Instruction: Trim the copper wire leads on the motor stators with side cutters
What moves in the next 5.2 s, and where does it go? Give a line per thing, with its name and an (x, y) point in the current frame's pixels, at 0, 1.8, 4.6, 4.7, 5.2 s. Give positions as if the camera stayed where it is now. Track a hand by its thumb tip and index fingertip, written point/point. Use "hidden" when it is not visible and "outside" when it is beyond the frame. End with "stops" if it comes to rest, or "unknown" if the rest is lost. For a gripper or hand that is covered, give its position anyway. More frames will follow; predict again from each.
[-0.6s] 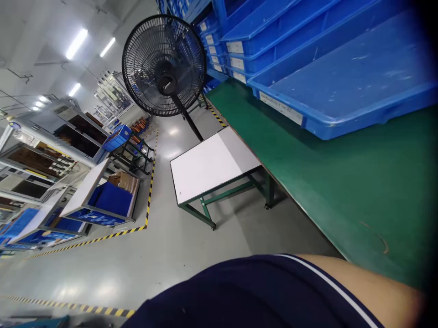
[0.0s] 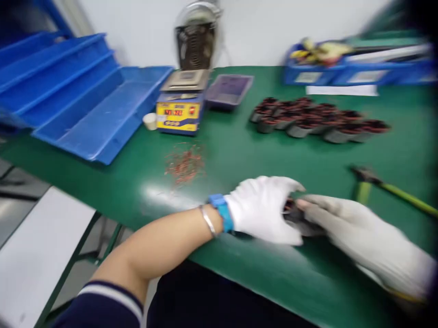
green-handled side cutters: (375, 184) (375, 184) (323, 223) (315, 224) (301, 211)
copper-wound motor stator: (298, 215) (369, 232) (259, 174) stops
left hand: (315, 237)/(313, 201) (348, 193)/(309, 212) (270, 177)/(269, 180) (272, 177)/(270, 180) (274, 180)/(271, 185)

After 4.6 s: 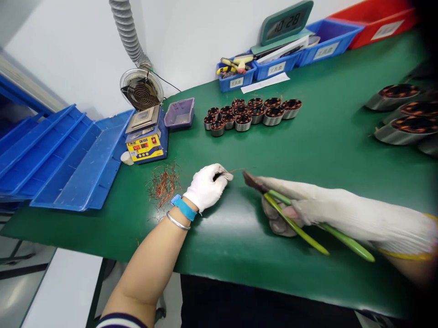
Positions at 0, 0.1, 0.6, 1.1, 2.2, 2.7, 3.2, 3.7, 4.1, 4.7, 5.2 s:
green-handled side cutters: (281, 202) (275, 205) (259, 198) (258, 196) (286, 244) (257, 207) (264, 199) (288, 178) (308, 161) stops
copper-wound motor stator: (218, 179) (217, 179) (217, 180) (217, 181) (214, 190) (261, 160) (358, 128) stops
copper-wound motor stator: (218, 128) (218, 128) (218, 128) (218, 128) (218, 128) (218, 128) (218, 128) (218, 128) (218, 128) (222, 156) (234, 203)
left hand: (226, 178)/(227, 181) (227, 177)/(228, 181) (229, 179)/(229, 184) (229, 180)/(229, 185) (208, 156)/(212, 165) (206, 155)/(208, 161) (208, 156)/(199, 151) (341, 209)/(305, 161) (219, 158)/(193, 146) (230, 157)/(220, 154) (239, 215)/(209, 163)
right hand: (274, 204)/(249, 179) (270, 207)/(245, 185) (247, 206)/(231, 180) (247, 203)/(231, 182) (235, 204)/(228, 180) (254, 164)/(266, 163) (251, 232)/(233, 206) unknown

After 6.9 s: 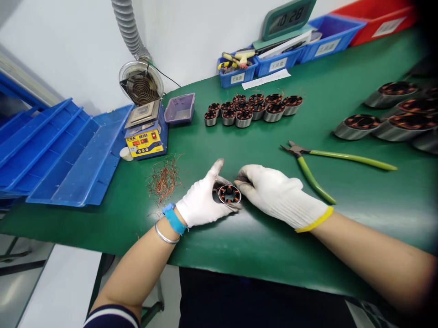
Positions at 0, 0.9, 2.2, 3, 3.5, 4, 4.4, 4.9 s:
copper-wound motor stator: (229, 195) (223, 193) (227, 195) (229, 197) (232, 198) (229, 184) (234, 201) (231, 202)
left hand: (241, 209)/(222, 159) (234, 196)/(234, 188) (228, 202)/(229, 197) (224, 181)/(229, 189) (230, 199)/(211, 207) (242, 200)/(234, 181) (242, 195)/(235, 197) (236, 198)/(230, 174)
right hand: (241, 181)/(242, 183) (243, 193)/(241, 198) (231, 205)/(240, 207) (236, 200)/(246, 212) (241, 193)/(250, 206) (240, 192)/(250, 203) (240, 199)/(254, 209) (241, 196)/(253, 210)

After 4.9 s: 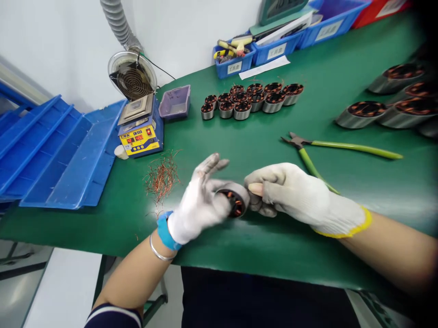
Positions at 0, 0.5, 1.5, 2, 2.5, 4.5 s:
green-handled side cutters: (309, 148) (309, 148) (309, 148) (292, 156) (269, 168) (290, 150)
copper-wound motor stator: (232, 200) (231, 199) (213, 187) (205, 179) (207, 176) (413, 150)
left hand: (237, 195)/(230, 168) (239, 212)/(232, 193) (216, 188)/(214, 181) (208, 180)/(210, 181) (211, 178)/(212, 179) (244, 149)/(212, 137)
right hand: (243, 192)/(255, 205) (243, 193)/(248, 196) unknown

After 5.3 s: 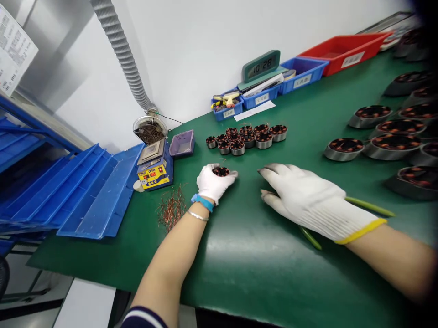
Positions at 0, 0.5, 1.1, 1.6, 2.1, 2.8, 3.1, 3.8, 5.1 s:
copper-wound motor stator: (220, 173) (232, 217) (234, 221) (231, 219) (237, 222) (227, 219) (228, 220) (237, 224) (233, 231)
left hand: (236, 172)/(217, 166) (246, 221)/(228, 200) (250, 225)/(227, 195) (247, 226)/(220, 187) (252, 233)/(227, 189) (235, 230)/(222, 188) (241, 230)/(231, 200) (239, 224)/(238, 221) (214, 217)/(221, 227)
right hand: (262, 190)/(261, 176) (243, 208)/(245, 209) (244, 202)/(249, 207) (248, 207)/(250, 210) (249, 214)/(249, 215) (237, 225)/(234, 213) (244, 219)/(241, 220) (239, 220)/(243, 219) (242, 225)/(258, 242)

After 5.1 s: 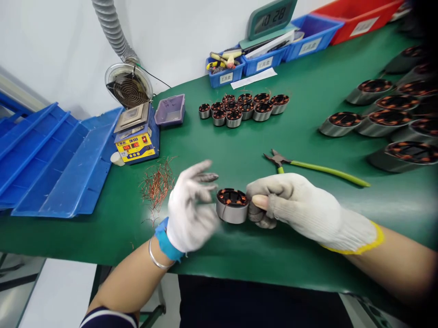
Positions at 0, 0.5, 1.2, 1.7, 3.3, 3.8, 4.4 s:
green-handled side cutters: (287, 164) (287, 164) (287, 164) (287, 164) (262, 180) (253, 166) (240, 206)
copper-wound motor stator: (232, 205) (238, 202) (227, 218) (226, 200) (202, 186) stops
left hand: (215, 191)/(216, 202) (249, 231)/(229, 215) (218, 184)/(221, 192) (242, 208)/(231, 177) (210, 183)/(210, 189) (211, 182)/(210, 188) (212, 182)/(213, 188)
right hand: (248, 199)/(256, 215) (254, 192)/(257, 206) (236, 207)/(247, 217) (238, 191)/(242, 194) (279, 206)/(274, 169) (259, 172)/(252, 153) (244, 213)/(224, 194)

